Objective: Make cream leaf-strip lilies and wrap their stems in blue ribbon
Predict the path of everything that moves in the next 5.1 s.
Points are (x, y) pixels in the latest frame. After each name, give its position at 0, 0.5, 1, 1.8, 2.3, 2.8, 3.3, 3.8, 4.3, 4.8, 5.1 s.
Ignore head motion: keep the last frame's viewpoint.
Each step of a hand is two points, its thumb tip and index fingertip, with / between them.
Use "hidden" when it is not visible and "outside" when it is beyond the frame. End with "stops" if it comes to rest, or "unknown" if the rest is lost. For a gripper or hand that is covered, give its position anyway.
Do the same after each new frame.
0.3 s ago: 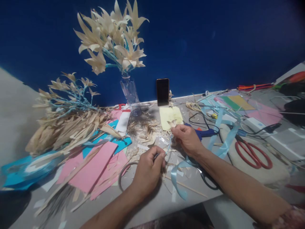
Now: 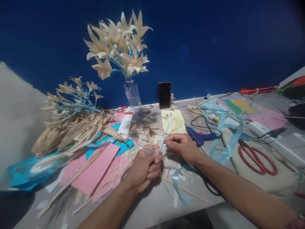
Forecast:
single cream lily with blue ribbon-wrapped stem: (165, 135) (171, 139) (166, 135) (169, 137) (163, 133) (169, 139) (170, 139) (172, 138) (170, 140) (175, 138) (172, 139)
left hand: (163, 149)/(156, 155) (166, 151)/(163, 159) (165, 150)/(159, 157) (168, 152)/(162, 157) (163, 149)/(158, 156) (165, 150)/(162, 158) (164, 151)/(161, 155) (165, 153)/(162, 159) stops
right hand: (165, 143)/(167, 147) (166, 144)/(173, 150) (170, 139)/(160, 137) (162, 148)/(168, 153) (167, 139)/(170, 145) (163, 148)/(165, 151) (164, 146)/(167, 150) (165, 145)/(174, 152) (164, 148)/(161, 147) (165, 146)/(173, 152) (165, 143)/(173, 151)

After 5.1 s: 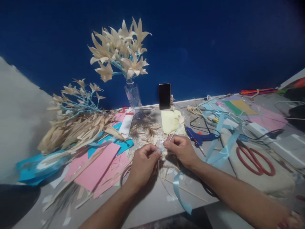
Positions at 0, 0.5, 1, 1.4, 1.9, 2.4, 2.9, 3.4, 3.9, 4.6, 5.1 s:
single cream lily with blue ribbon-wrapped stem: (171, 139) (164, 132) (158, 129) (153, 119) (160, 121) (158, 122) (159, 124) (159, 124) (158, 124) (159, 124) (161, 123)
blue hot glue gun: (197, 137) (197, 137) (195, 137) (198, 124) (177, 150) (174, 151) (176, 151) (175, 152) (177, 150) (184, 136) (197, 136)
left hand: (162, 151)/(159, 157) (156, 147)/(153, 153) (153, 144)/(149, 149) (149, 134)/(145, 140) (155, 136)/(153, 141) stops
right hand: (163, 143)/(171, 150) (172, 135)/(172, 143) (204, 137)/(197, 134) (199, 131)/(193, 121) (178, 152)/(177, 150) (176, 153)/(177, 153) (177, 154)/(177, 153) (177, 156)/(178, 155) (177, 155)/(179, 154) (189, 138)/(190, 138) (203, 139)/(197, 137)

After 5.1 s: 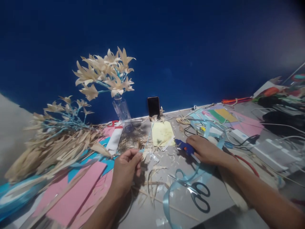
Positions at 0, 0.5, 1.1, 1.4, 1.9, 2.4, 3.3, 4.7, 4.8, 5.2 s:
single cream lily with blue ribbon-wrapped stem: (148, 137) (154, 137) (165, 147) (166, 145) (164, 147) (166, 148) (145, 140) (145, 144) (145, 145) (154, 145)
blue hot glue gun: (185, 147) (192, 150) stops
left hand: (142, 152)/(140, 158) (148, 156)/(143, 159) (154, 162)/(153, 167) (153, 164)/(156, 168) (155, 162)/(155, 168) (155, 168)/(157, 171) (148, 155)/(143, 162) unknown
right hand: (191, 150)/(186, 147) (188, 142)/(185, 142) (157, 150)/(162, 153) (157, 148)/(169, 155) (157, 152)/(163, 158) (156, 151)/(166, 159) (160, 147)/(164, 152) (156, 153)/(165, 167) (154, 161)/(163, 170) (157, 156)/(158, 163)

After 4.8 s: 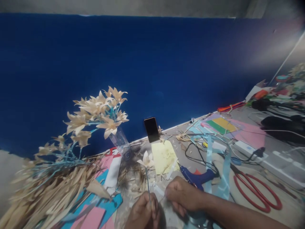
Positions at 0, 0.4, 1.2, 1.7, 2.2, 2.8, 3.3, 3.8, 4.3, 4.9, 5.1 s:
single cream lily with blue ribbon-wrapped stem: (148, 181) (158, 180) (172, 180) (172, 179) (171, 180) (171, 179) (166, 181) (165, 180) (161, 176) (162, 179) (162, 179)
blue hot glue gun: (194, 179) (194, 179) (194, 179) (194, 179) (194, 179) (194, 179) (194, 179) (193, 181) (194, 194) outside outside
left hand: (152, 202)/(154, 213) (156, 197)/(154, 209) (162, 206)/(160, 212) (162, 212)/(165, 224) (157, 196)/(164, 205) (163, 205)/(160, 211) (157, 201)/(154, 205) (158, 202)/(155, 195) (147, 200)/(144, 187) (150, 202)/(149, 205) (152, 202)/(149, 205)
right hand: (161, 201)/(172, 211) (163, 194)/(165, 202) (164, 191)/(171, 196) (165, 188)/(175, 194) (166, 187)/(175, 193) (165, 187)/(174, 192) (169, 189)/(173, 191) (205, 178)/(197, 177) (208, 192)/(194, 184) (196, 219)/(176, 214) (194, 219)/(176, 214)

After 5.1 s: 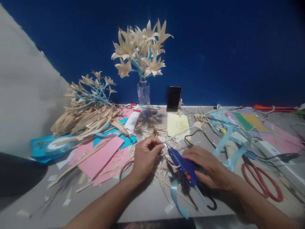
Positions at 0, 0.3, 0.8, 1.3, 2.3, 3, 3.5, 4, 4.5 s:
blue hot glue gun: (183, 166) (183, 166) (186, 163) (187, 164) (188, 162) (189, 159) (191, 159) (191, 158) (192, 157)
right hand: (195, 169)/(181, 160) (195, 170)/(182, 160) (194, 169)/(184, 161) (193, 168)/(184, 162) (193, 166)/(184, 162) (193, 165)/(185, 162) (193, 167)/(187, 163) (192, 167)/(189, 165) (194, 166)/(190, 165)

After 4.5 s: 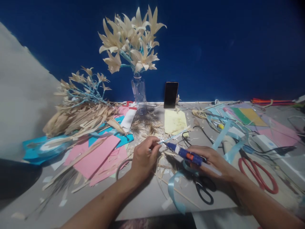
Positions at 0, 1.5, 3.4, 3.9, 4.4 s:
single cream lily with blue ribbon-wrapped stem: (174, 137) (165, 125) hidden (193, 137) (175, 127)
blue hot glue gun: (187, 155) (184, 156) (178, 154) (179, 151) (187, 167)
left hand: (158, 145)/(159, 143) (155, 137)/(150, 134) unknown
right hand: (190, 163)/(186, 162) (192, 161)/(185, 152) (177, 157)/(176, 160) (179, 155)/(181, 156) (178, 179)/(180, 175)

